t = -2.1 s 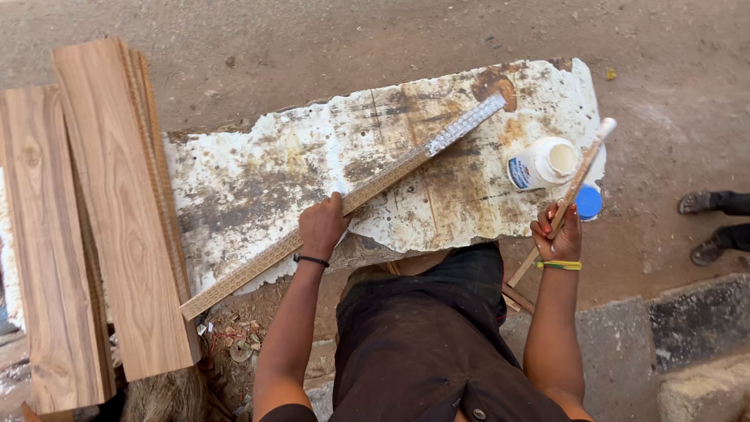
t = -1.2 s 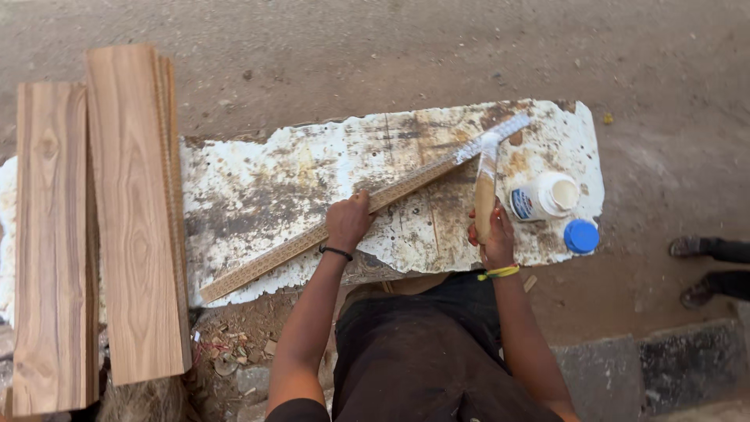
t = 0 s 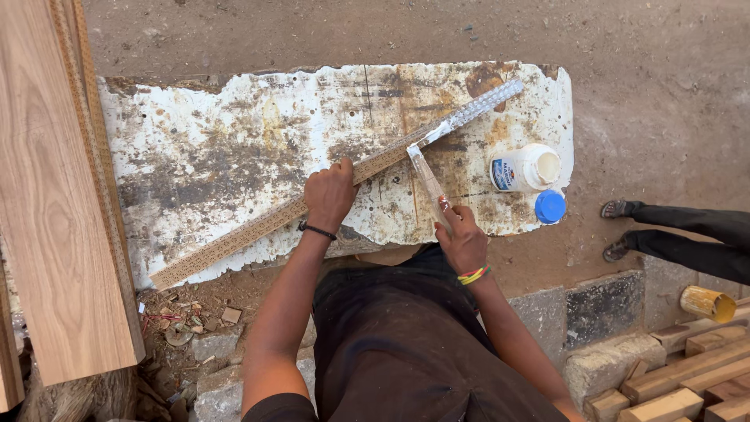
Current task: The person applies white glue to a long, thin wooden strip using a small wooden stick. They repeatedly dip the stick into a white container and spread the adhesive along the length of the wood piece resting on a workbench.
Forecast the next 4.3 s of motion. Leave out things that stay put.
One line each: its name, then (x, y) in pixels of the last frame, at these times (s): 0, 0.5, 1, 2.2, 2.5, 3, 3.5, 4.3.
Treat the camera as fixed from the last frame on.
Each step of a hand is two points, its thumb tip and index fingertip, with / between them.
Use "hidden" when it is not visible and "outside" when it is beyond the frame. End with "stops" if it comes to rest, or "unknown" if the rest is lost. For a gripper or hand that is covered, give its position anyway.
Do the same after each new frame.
small wooden glue stick: (430, 185) (435, 193) (474, 158) (480, 156) (468, 153) (428, 191) (456, 164) (479, 121)
right hand: (438, 226)/(443, 199) (456, 209)/(440, 209) (486, 193)/(492, 175) (482, 191)/(492, 169) (477, 190)/(480, 166) (438, 223)/(442, 201) (464, 195)/(467, 176) (486, 154)/(489, 135)

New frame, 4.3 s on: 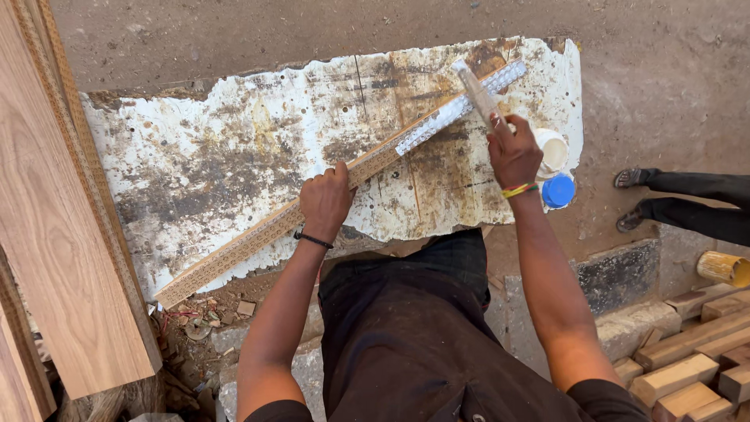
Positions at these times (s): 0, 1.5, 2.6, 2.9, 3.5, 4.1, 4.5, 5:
small wooden glue stick: (483, 103) (488, 140) (448, 155) (438, 165) (467, 118) (440, 149) (429, 178) (486, 149)
left hand: (344, 181)/(338, 180) (359, 188)/(337, 181) (340, 183)/(336, 183) (345, 183)/(335, 183) (344, 183)/(338, 182) (352, 186)/(338, 183) (348, 185)/(335, 183) (341, 185)/(335, 185)
right hand: (491, 139)/(494, 119) (494, 170)/(501, 152) (460, 186)/(465, 171) (453, 196)/(458, 177) (472, 152)/(482, 135) (444, 180)/(453, 163) (436, 207)/(445, 190) (487, 180)/(498, 165)

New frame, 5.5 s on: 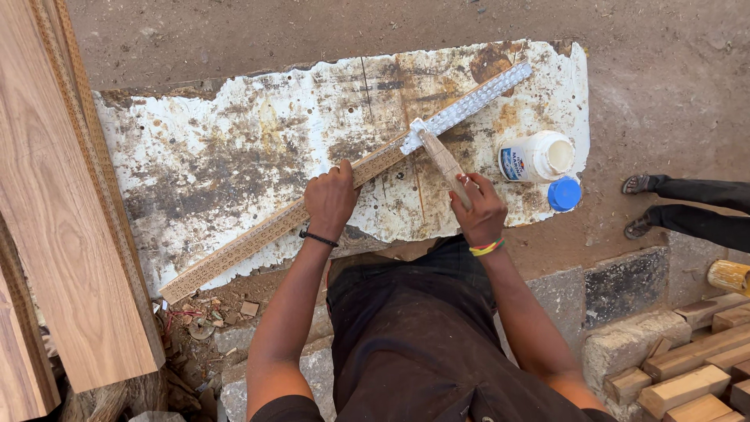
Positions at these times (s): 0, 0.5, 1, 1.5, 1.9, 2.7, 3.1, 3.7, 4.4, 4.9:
small wooden glue stick: (444, 163) (474, 129) (480, 93) (454, 178) (520, 116) (505, 160) (512, 155) (485, 169) (444, 193) (449, 176)
right hand: (453, 194)/(461, 178) (482, 162)/(492, 145) (482, 126)/(493, 108) (464, 211)/(473, 194) (518, 150)/(532, 137) (504, 189)/(505, 178) (519, 168)/(516, 159) (493, 187)/(488, 179) (457, 212)/(449, 204) (452, 208)/(463, 194)

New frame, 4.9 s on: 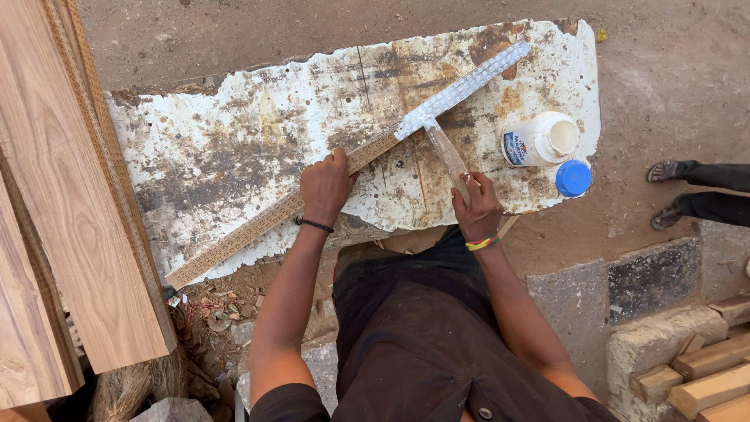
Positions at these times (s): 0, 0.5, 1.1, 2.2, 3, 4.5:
long thin wooden strip: (349, 164) (350, 163) (349, 160) (398, 130) (397, 136) (403, 129)
small wooden glue stick: (450, 158) (429, 168) (460, 189) (584, 125) (558, 116) (576, 170)
left hand: (361, 175)/(337, 169) (354, 167)/(338, 167) (363, 172)/(341, 162) (408, 143)/(385, 135) stops
right hand: (455, 192)/(465, 177) (438, 197)/(448, 181) (468, 224)/(478, 203) (595, 147)/(598, 131) (574, 115)/(571, 118) (590, 190)/(589, 182)

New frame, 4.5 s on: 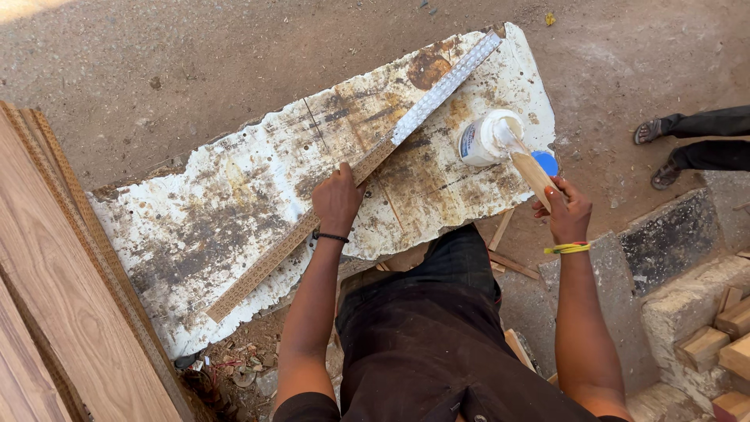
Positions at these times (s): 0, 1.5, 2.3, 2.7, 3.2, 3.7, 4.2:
small wooden glue stick: (531, 171) (439, 177) (419, 163) (411, 175) (395, 201) (412, 193) (392, 219)
left hand: (369, 185)/(346, 183) (371, 191)/(347, 181) (313, 243)/(286, 242) stops
right hand: (549, 187)/(547, 180) (447, 203)/(449, 190) (433, 198)/(433, 178) (424, 214)/(424, 191) (413, 240)/(410, 215) (434, 209)/(421, 208) (412, 229)/(409, 241)

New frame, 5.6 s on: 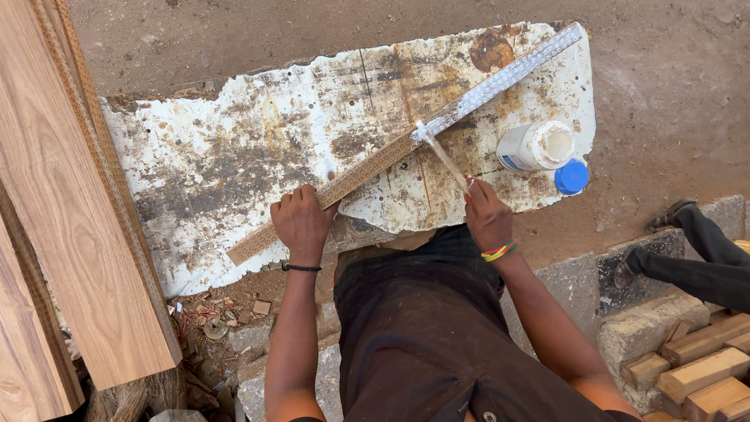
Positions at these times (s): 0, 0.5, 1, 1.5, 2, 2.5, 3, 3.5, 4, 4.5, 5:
small wooden glue stick: (445, 159) (475, 156) (487, 141) (468, 142) (475, 144) (454, 158) (439, 167) (499, 130) (465, 118) (449, 154) (493, 133)
right hand: (466, 195)/(466, 175) (483, 190)/(483, 171) (500, 168)/(495, 153) (487, 175)/(488, 160) (490, 179)/(490, 164) (466, 195)/(471, 175) (464, 199)/(461, 181) (507, 166)/(513, 146) (478, 153)/(481, 131) (466, 184)/(470, 164) (498, 170)/(507, 149)

